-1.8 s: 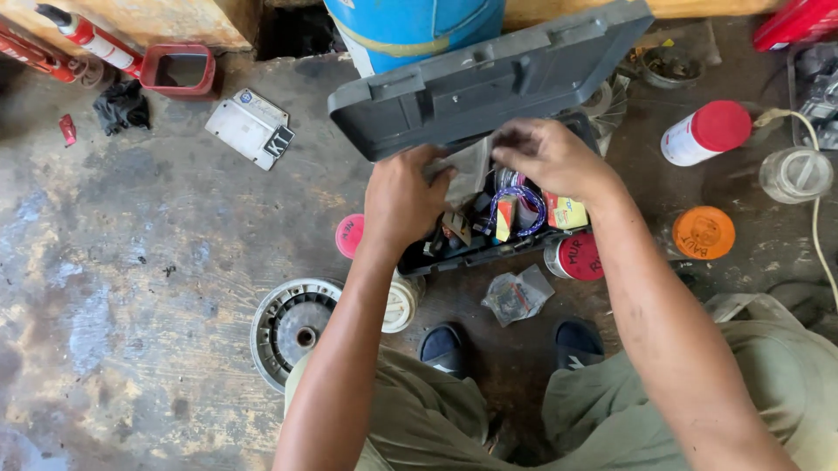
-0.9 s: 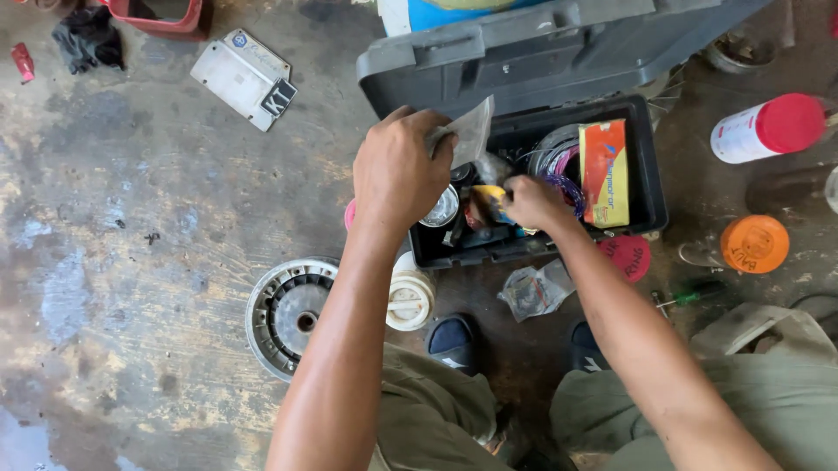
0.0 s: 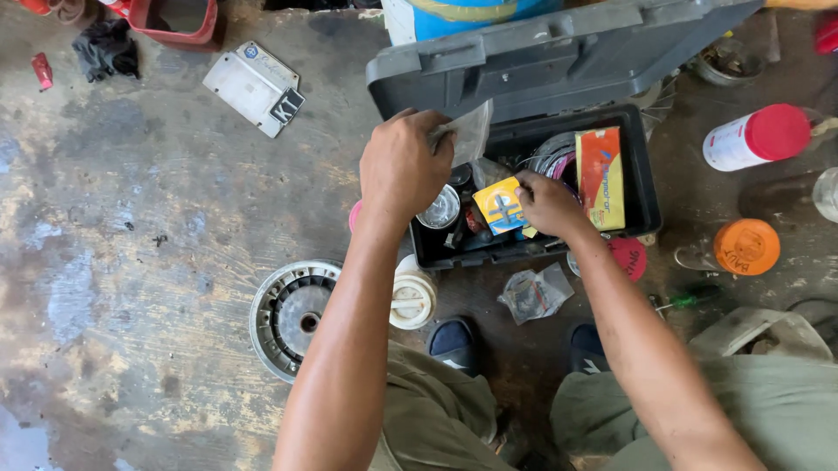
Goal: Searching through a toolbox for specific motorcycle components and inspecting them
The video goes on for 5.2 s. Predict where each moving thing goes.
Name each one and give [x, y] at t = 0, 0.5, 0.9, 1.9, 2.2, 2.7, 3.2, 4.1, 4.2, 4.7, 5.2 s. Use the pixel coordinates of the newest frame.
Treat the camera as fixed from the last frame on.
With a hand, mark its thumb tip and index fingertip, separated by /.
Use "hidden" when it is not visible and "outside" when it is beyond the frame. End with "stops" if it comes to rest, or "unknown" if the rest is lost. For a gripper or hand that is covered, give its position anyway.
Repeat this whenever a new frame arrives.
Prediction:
clear zip bag: [469, 133] [471, 129] [466, 131] [456, 127] [450, 123] [444, 110] stops
small yellow and blue box: [503, 205] [502, 199] [508, 194] [498, 209] [484, 196] stops
white and blue can: [439, 207] [439, 207] [439, 207] [439, 207] [439, 207] [464, 184] [481, 182] [427, 181] [426, 181] [423, 182] [413, 194]
crumpled clear parts packet: [488, 171] [488, 171] [488, 171] [488, 171] [488, 171] [488, 171] [488, 171] [488, 171] [488, 171] [488, 171] [507, 164]
left hand: [449, 140]/[449, 129] [451, 136]/[451, 125] [447, 138]/[450, 119] [435, 130]/[433, 117] [429, 130]/[426, 112] [423, 117]/[420, 104] [422, 117]/[419, 104] [424, 122]/[422, 107] stops
right hand: [521, 194]/[515, 184] [524, 185]/[520, 175] [532, 181]/[526, 171] [521, 187]/[523, 169] [479, 198]/[472, 160] [485, 219]/[492, 157] [505, 212]/[512, 153] [452, 210]/[459, 165] [452, 213]/[460, 164] [464, 213]/[472, 173] [505, 223]/[499, 189]

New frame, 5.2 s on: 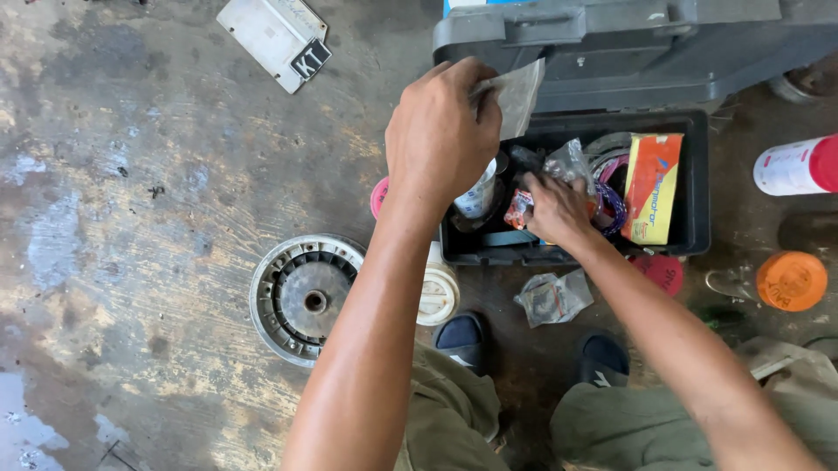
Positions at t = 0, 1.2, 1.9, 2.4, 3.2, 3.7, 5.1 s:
clear zip bag: [516, 98] [516, 101] [521, 96] [525, 94] [527, 98] [519, 137] [680, 235]
small orange bearing box: [520, 209] hidden [523, 186] [523, 186] [527, 187] [530, 172] [777, 238]
black connector with wires: hidden hidden [514, 224] [541, 207] hidden hidden hidden
left hand: [488, 100]/[488, 88] [488, 102]/[486, 89] [489, 98]/[491, 80] [493, 96]/[496, 80] [498, 98]/[496, 84] [491, 154]/[509, 147] [710, 277]/[731, 176]
right hand: [529, 213]/[529, 176] [489, 227]/[509, 210] [521, 236]/[519, 206] [558, 219]/[544, 192] [547, 187]/[532, 176] [553, 175]/[545, 163] outside

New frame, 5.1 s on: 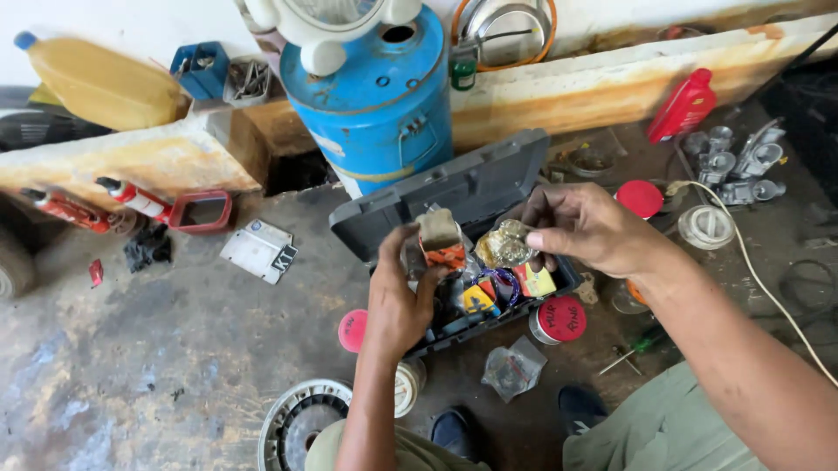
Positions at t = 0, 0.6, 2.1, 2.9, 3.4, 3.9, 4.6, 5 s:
clear zip bag: [414, 258] [469, 272] [456, 262] [420, 273] [418, 276] [429, 272] [439, 272] [440, 272]
small orange bearing box: [441, 241] [508, 278] [487, 271] [482, 263] [479, 264] [496, 265] [511, 264] [512, 267]
plastic-wrapped metal bearing: [509, 243] [534, 240] [536, 282] [525, 301] [523, 301] [555, 290] [570, 277] [572, 278]
left hand: [445, 272]/[412, 226] [502, 293]/[478, 249] [467, 284]/[456, 284] [489, 297]/[442, 261] [485, 297]/[437, 276] [483, 298]/[463, 251] [492, 298]/[473, 247] [490, 301]/[474, 248]
right hand: [532, 240]/[525, 233] [561, 241]/[554, 233] [551, 295]/[557, 294] [525, 314]/[546, 302] [526, 312]/[547, 302] [560, 306]/[580, 286] [575, 293]/[592, 280] [576, 293]/[596, 281]

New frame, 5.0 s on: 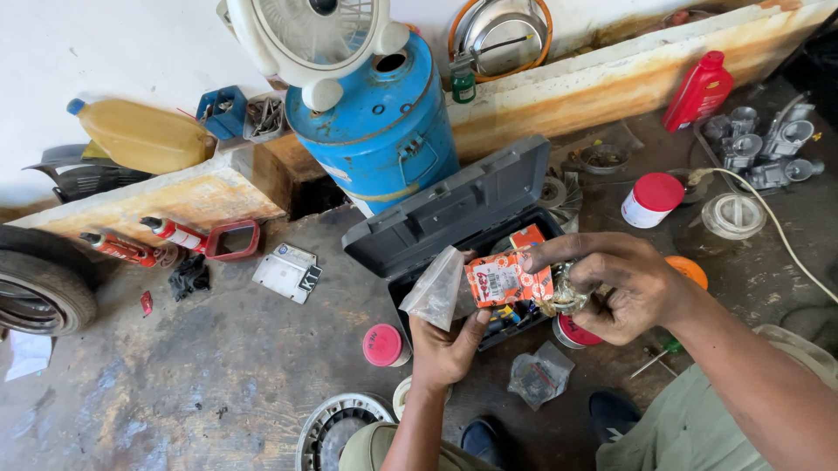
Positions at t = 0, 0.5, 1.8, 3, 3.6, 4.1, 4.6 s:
clear zip bag: [436, 288] [454, 266] [452, 260] [458, 255] [453, 257] [444, 256] [445, 255]
small orange bearing box: [504, 280] [473, 274] [485, 271] [478, 283] [462, 284] [461, 276] [461, 276]
plastic-wrapped metal bearing: [566, 288] [525, 254] [497, 251] [494, 267] hidden hidden [473, 279]
left hand: [487, 314]/[468, 262] [446, 284]/[460, 260] [454, 276]/[459, 245] [443, 270]/[468, 260] [467, 276]/[472, 264] [459, 277]/[460, 262] [450, 271]/[456, 260]
right hand: [573, 302]/[589, 290] [543, 270]/[555, 254] [521, 264]/[506, 248] [500, 292]/[486, 223] [485, 290]/[477, 283] [501, 273]/[486, 258] [492, 277]/[483, 261]

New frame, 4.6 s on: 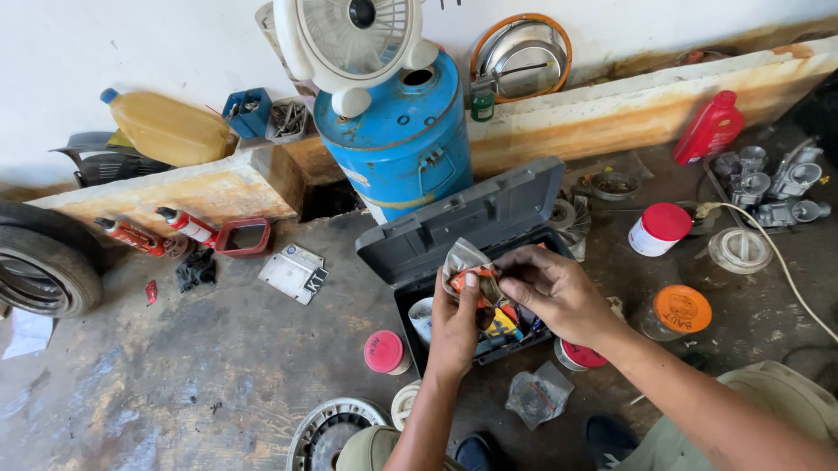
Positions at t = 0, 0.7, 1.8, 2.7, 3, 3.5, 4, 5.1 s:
clear zip bag: [462, 262] [467, 258] [471, 264] [461, 265] [459, 253] [428, 256] [440, 316] [393, 278]
small orange bearing box: [477, 284] [478, 284] [484, 288] [471, 278] [470, 271] [494, 254] [443, 278] [418, 357]
left hand: [466, 277]/[473, 267] [475, 285]/[473, 262] [469, 280]/[484, 267] [472, 280]/[465, 263] [460, 272]/[461, 247] [417, 267]/[408, 245] [455, 302]/[437, 265] [393, 267]/[377, 252]
right hand: [508, 287]/[499, 271] [516, 295]/[497, 272] [504, 296]/[499, 275] [480, 291]/[486, 286] [482, 294]/[484, 280] [513, 246]/[519, 242] [454, 267]/[454, 261] [433, 343]/[438, 342]

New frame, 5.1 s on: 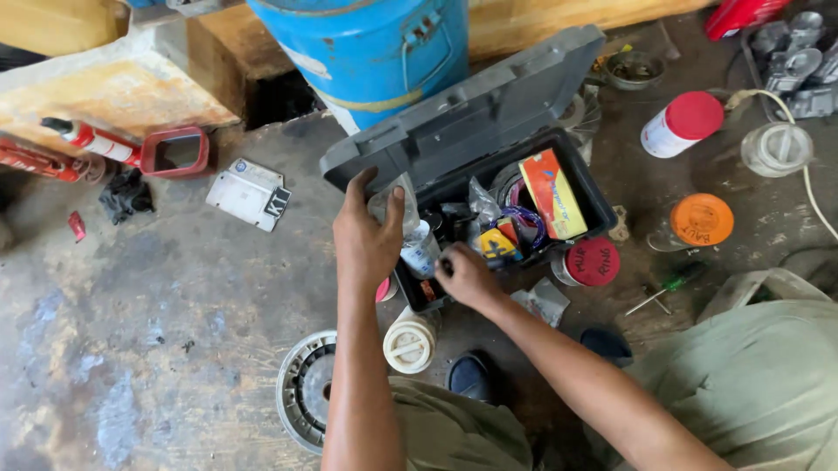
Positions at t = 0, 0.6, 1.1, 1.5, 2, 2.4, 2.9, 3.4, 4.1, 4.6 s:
clear zip bag: [397, 205] [426, 201] [422, 202] [420, 198] [426, 200] [433, 203] [497, 264] [527, 279] [521, 285] [519, 284]
flat red and yellow box: [553, 195] [547, 189] [477, 219] [451, 224] [453, 237] stops
stack of grey and pink rings: [512, 191] [512, 191] [512, 191] [512, 191] [512, 191] [520, 194] [515, 217] [520, 198] [521, 216] [514, 203]
purple patterned ring: [522, 228] [522, 228] [522, 228] [522, 228] [513, 210] [515, 213] [521, 224] hidden hidden hidden
black ring with silver marks: hidden hidden hidden hidden hidden hidden [507, 205] [507, 205] [510, 218] [506, 227]
left hand: [397, 192]/[373, 172] [424, 185]/[405, 167] [417, 182]/[403, 165] [420, 183]/[403, 166] [426, 185]/[414, 167] [435, 194]/[426, 178] [497, 240]/[486, 239] [504, 243]/[500, 262] [499, 252]/[498, 270] [503, 253]/[501, 269]
right hand: [438, 265]/[443, 263] [546, 211]/[570, 192] [482, 229]/[489, 212] [456, 250]/[465, 230] [521, 211]/[520, 197] [523, 201]/[529, 168] [531, 255]/[527, 222] [526, 273]/[517, 249] [532, 233]/[527, 219] [535, 266]/[524, 259]

